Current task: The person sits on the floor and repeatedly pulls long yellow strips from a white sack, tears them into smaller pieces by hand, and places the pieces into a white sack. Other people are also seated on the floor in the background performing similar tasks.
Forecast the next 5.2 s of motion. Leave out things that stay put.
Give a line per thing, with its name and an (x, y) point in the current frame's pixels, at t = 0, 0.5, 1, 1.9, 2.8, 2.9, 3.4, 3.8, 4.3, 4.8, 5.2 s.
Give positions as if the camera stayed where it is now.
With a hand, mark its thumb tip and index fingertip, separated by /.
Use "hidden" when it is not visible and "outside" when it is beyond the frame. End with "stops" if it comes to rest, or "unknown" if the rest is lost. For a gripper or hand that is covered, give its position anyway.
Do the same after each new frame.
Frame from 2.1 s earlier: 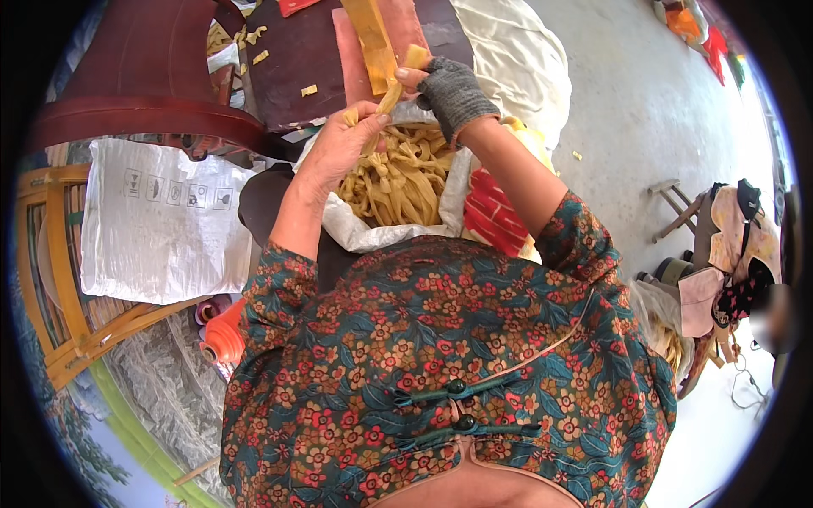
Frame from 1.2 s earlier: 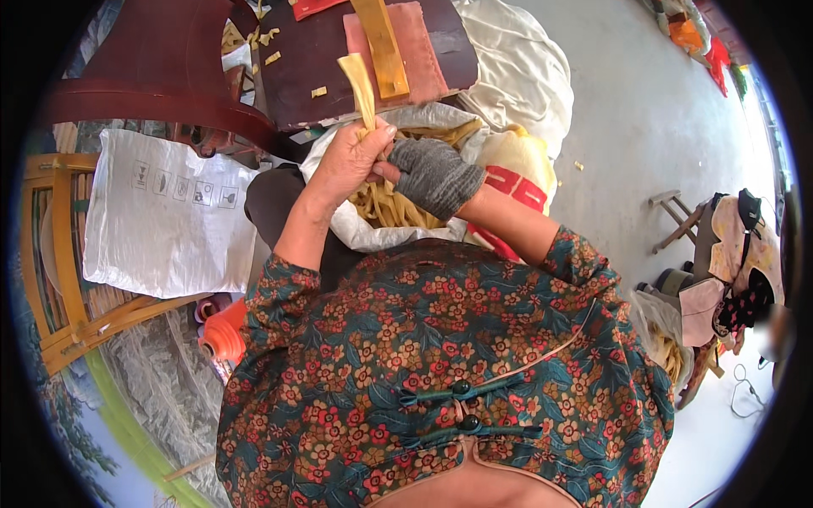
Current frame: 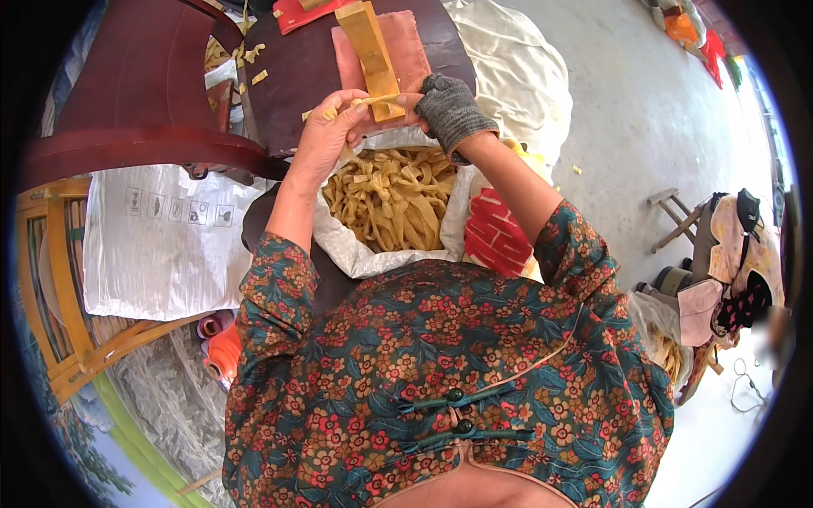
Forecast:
short knotted yellow strip: (379, 99) (377, 78) (347, 135) (345, 189) (365, 172) (364, 161) (373, 125) (368, 93) (366, 82) (340, 99) (376, 155)
left hand: (361, 103)/(369, 99) (362, 86)/(366, 88) (332, 117)/(351, 112) (319, 164)/(339, 157) (350, 168)/(360, 165) (351, 157)/(357, 161) (369, 127)/(368, 122) (366, 94)/(366, 91) (362, 84)/(362, 84) (360, 99)/(349, 102) (366, 171)/(367, 157)
right hand: (400, 96)/(407, 108) (395, 77)/(398, 79) (413, 109)/(408, 110) (355, 182)/(374, 187) (374, 168)/(376, 172) (373, 162)/(376, 162) (387, 119)/(393, 120) (387, 86)/(386, 89) (381, 78)/(382, 79) (394, 85)/(393, 84) (376, 141)/(378, 154)

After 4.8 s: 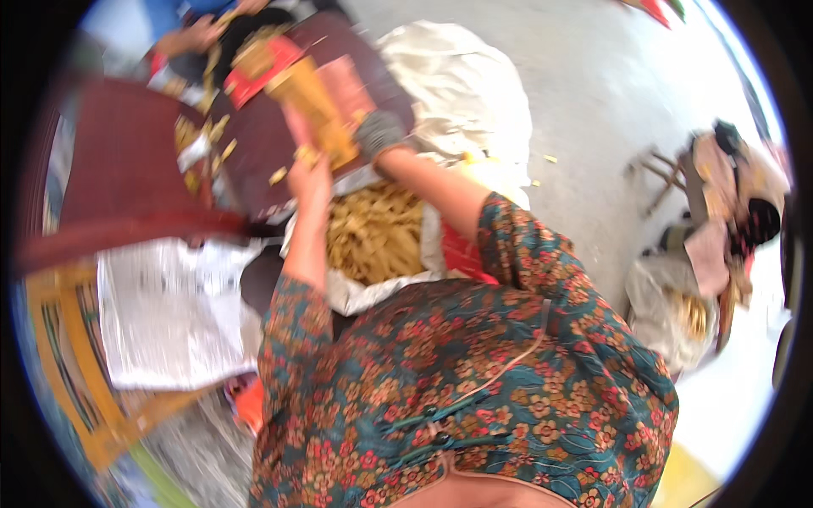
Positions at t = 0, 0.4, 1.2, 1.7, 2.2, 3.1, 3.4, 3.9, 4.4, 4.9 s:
short knotted yellow strip: (309, 156) (352, 199) (327, 228) hidden hidden hidden hidden hidden hidden hidden
long yellow strip: hidden hidden hidden hidden hidden hidden hidden (393, 234) (387, 225) (369, 226)
white sack of yellow strips: (371, 239) (371, 239) (371, 239) (391, 239) (382, 237) (373, 230) (374, 243) (371, 256) stops
left hand: (326, 152)/(319, 157) (348, 216)/(346, 203) (338, 240)/(313, 219) (353, 249)/(342, 235) (342, 253)/(339, 236) (399, 255)/(398, 240) (390, 245)/(386, 234) (350, 241)/(342, 228) (372, 248)/(366, 237) (364, 235)/(354, 220)
right hand: (354, 130)/(354, 129) (349, 187)/(354, 198) (316, 239)/(319, 235) (308, 205)/(311, 203) (315, 228)/(304, 218) (424, 183)/(425, 178) (426, 186)/(428, 183) (411, 240)/(419, 235) (405, 219)/(408, 214) (382, 232)/(397, 233)

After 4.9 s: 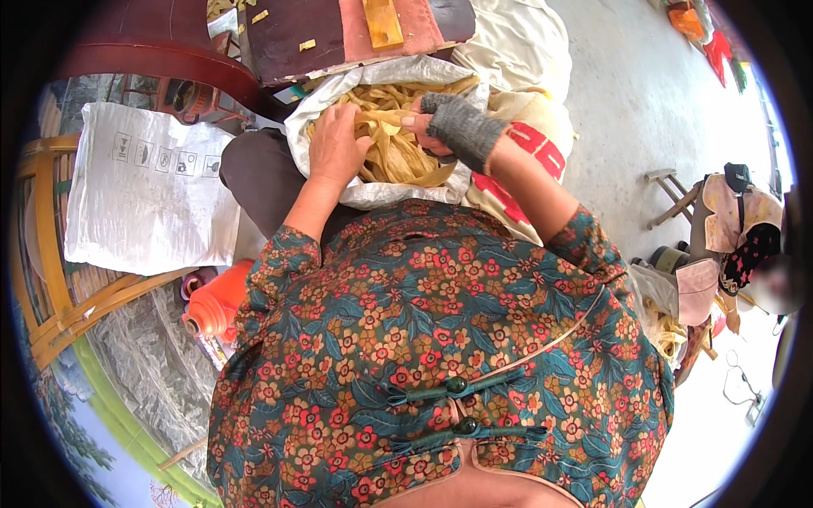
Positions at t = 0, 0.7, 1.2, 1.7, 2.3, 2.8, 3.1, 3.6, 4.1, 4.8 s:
long yellow strip: (385, 118) (516, 51) (315, 79) (350, 54) (366, 51) (326, 120) (342, 108) (339, 85) (355, 154) (310, 92)
left hand: (371, 133)/(364, 116) (329, 83)/(337, 88) (284, 81)/(298, 50) (285, 69)/(324, 113) (353, 116)/(349, 114) (352, 106)/(383, 116) (329, 94)/(356, 95) (324, 101)/(337, 97) (315, 102)/(324, 78) (312, 82)/(310, 77)
right hand: (402, 123)/(417, 130) (683, 102)/(651, 101) (339, 124)/(348, 123) (333, 85)/(352, 106) outside/(382, 7) (338, 138)/(333, 112) (329, 151)/(331, 130) (322, 87)/(330, 82) (313, 85)/(316, 107) (312, 104)/(318, 106)

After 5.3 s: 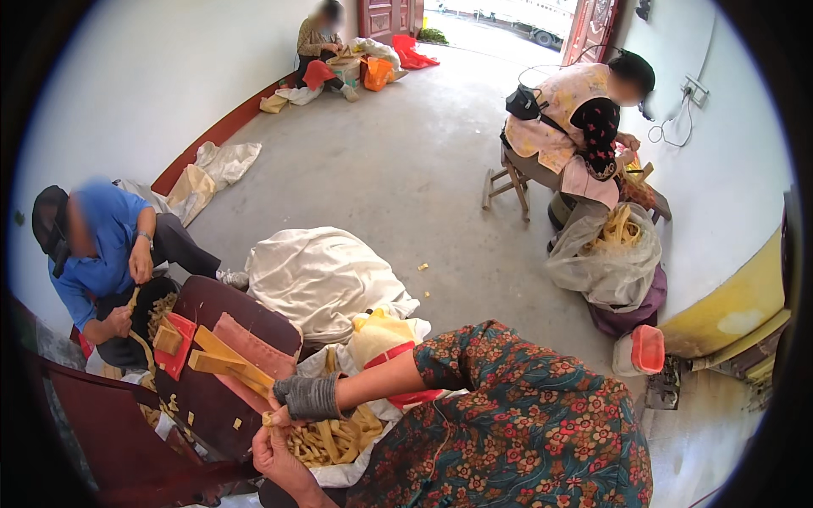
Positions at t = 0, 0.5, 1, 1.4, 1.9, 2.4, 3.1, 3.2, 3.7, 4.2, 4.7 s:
long yellow strip: (272, 419) (296, 428) (295, 449) (269, 402) (246, 375) (272, 368) (293, 427) (290, 420) (277, 430) (285, 421) (279, 405)
left hand: (275, 427)/(276, 423) (295, 440)/(279, 427) (289, 447)/(281, 443) (265, 413)/(266, 409) (238, 389)/(242, 385) (267, 403)/(266, 401) (297, 421)/(305, 410) (304, 423)/(310, 411) (274, 439)/(262, 425) (282, 427)/(282, 415) (288, 416)/(279, 404)
right hand: (268, 424)/(282, 416) (300, 428)/(307, 419) (303, 460)/(310, 446) (279, 396)/(289, 388) (251, 368)/(263, 361) (273, 373)/(283, 363) (297, 434)/(293, 428) (285, 421)/(284, 417) (273, 419)/(282, 420) (295, 427)/(289, 415) (279, 401)/(292, 399)

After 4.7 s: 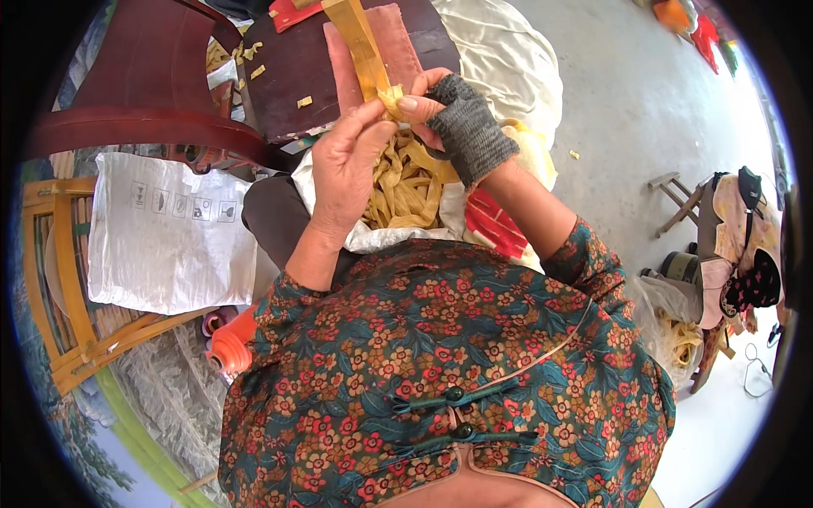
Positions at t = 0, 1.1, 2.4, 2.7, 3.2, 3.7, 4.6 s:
long yellow strip: (391, 104) (361, 183) (428, 156) (355, 150) (437, 141) (428, 121) (405, 103)
left hand: (387, 124)/(389, 105) (355, 151)/(365, 138) (357, 103)/(351, 97) (401, 166)/(400, 134) (432, 169)/(436, 166) (421, 147)/(422, 169) (417, 136)/(412, 173)
right hand: (400, 100)/(409, 113) (359, 169)/(370, 164) (401, 91)/(402, 88) (358, 149)/(362, 139) (569, 87)/(620, 27) unknown

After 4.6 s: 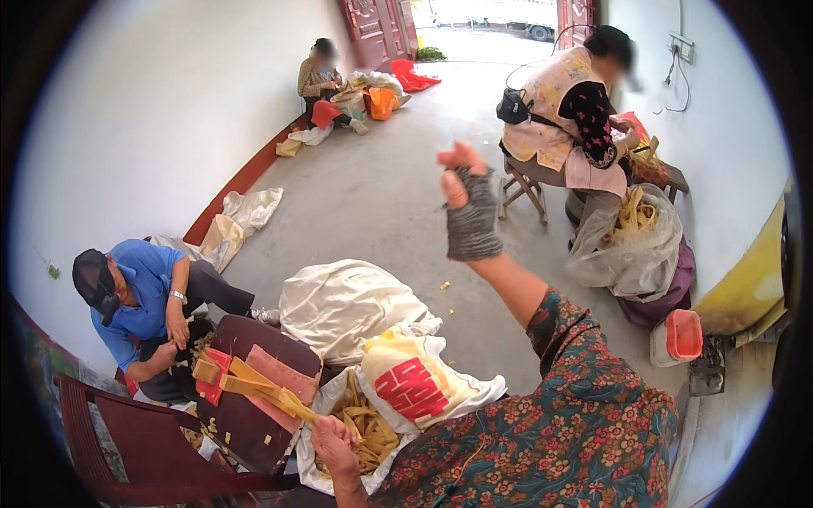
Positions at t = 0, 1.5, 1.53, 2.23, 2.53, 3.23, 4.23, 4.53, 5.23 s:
long yellow strip: (296, 408) (332, 402) (332, 401) (338, 400) (348, 369) (404, 340) (305, 399) (345, 410) (378, 413)
left hand: (315, 417)/(335, 432) (330, 420)/(360, 426) (330, 420)/(360, 426) (355, 418)/(356, 421) (359, 429)/(354, 431) (339, 435)/(337, 438) (271, 426)/(295, 410) (337, 440)/(362, 440) (280, 449)/(307, 466)
right hand: (440, 190)/(452, 156) (336, 416)/(331, 420) (336, 416)/(333, 421) (331, 407)/(338, 406) (337, 325)/(335, 342) (379, 258)/(366, 283) (327, 423)/(344, 435) (292, 383)/(321, 404) (317, 353)/(334, 369)

